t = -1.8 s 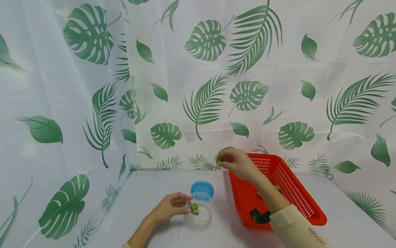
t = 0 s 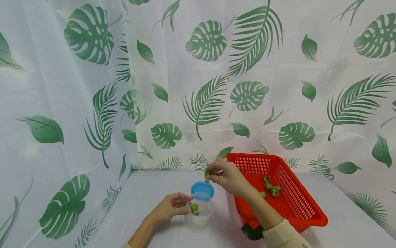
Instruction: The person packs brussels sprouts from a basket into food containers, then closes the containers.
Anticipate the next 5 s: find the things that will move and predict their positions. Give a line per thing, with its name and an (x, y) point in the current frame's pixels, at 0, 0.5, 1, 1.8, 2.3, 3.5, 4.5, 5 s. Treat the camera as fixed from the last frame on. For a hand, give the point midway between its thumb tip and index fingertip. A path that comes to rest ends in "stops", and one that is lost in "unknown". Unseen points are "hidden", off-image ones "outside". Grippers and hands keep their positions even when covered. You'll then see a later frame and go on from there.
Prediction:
green brussels sprout: (207, 176) (207, 179) (207, 185) (203, 190) (202, 193) (200, 199) (200, 203) (200, 206)
right hand: (212, 175) (212, 178) (212, 182) (209, 188) (207, 192) (204, 198) (205, 199) (205, 201)

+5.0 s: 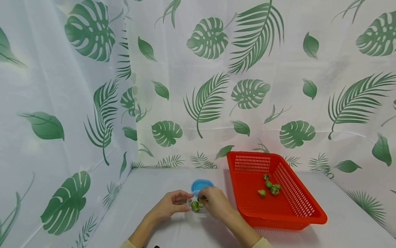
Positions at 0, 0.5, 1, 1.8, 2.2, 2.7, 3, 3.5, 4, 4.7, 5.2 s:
green brussels sprout: (200, 203) (201, 203) (201, 204) (200, 205) (201, 205) (206, 210) stops
right hand: (206, 199) (205, 199) (205, 199) (205, 200) (205, 198) (206, 197) (205, 195) (207, 188) (209, 176) (215, 167) (222, 158)

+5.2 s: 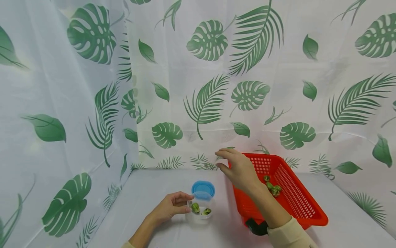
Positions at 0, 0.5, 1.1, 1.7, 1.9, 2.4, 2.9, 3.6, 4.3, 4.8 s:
right hand: (222, 159) (231, 155) (243, 155) (249, 158) (251, 159) (254, 164) (256, 168) (260, 174) (262, 181) (264, 186)

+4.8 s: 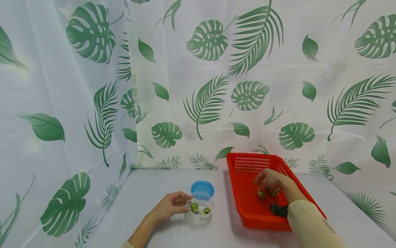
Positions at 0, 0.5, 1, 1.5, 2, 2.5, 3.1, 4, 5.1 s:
green brussels sprout: (261, 194) (261, 194) (261, 195) (261, 195) (261, 196) (262, 196) (258, 190) (256, 178) (248, 170)
right hand: (263, 186) (264, 190) (265, 193) (265, 193) (265, 194) (265, 194) (264, 189) (261, 179) (252, 170)

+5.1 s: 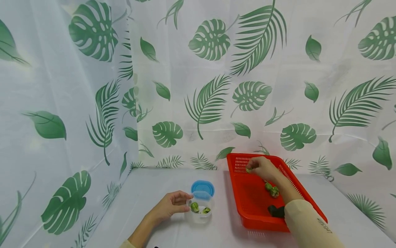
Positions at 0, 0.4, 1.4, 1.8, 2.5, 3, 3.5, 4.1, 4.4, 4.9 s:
green brussels sprout: (249, 170) (243, 167) (234, 164) (229, 163) (220, 165) (213, 169) (208, 174) (205, 179) (205, 181) (204, 184)
right hand: (253, 170) (248, 167) (240, 164) (235, 164) (226, 166) (219, 170) (214, 173) (212, 178) (211, 182) (210, 185)

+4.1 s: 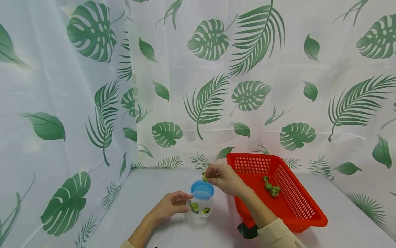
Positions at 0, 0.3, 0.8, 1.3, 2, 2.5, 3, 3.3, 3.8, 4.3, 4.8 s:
green brussels sprout: (205, 178) (205, 181) (203, 184) (202, 189) (201, 196) (202, 200) (203, 201) (204, 201) (204, 202) (204, 204) (201, 206)
right hand: (212, 178) (211, 181) (209, 185) (208, 189) (208, 197) (208, 200) stops

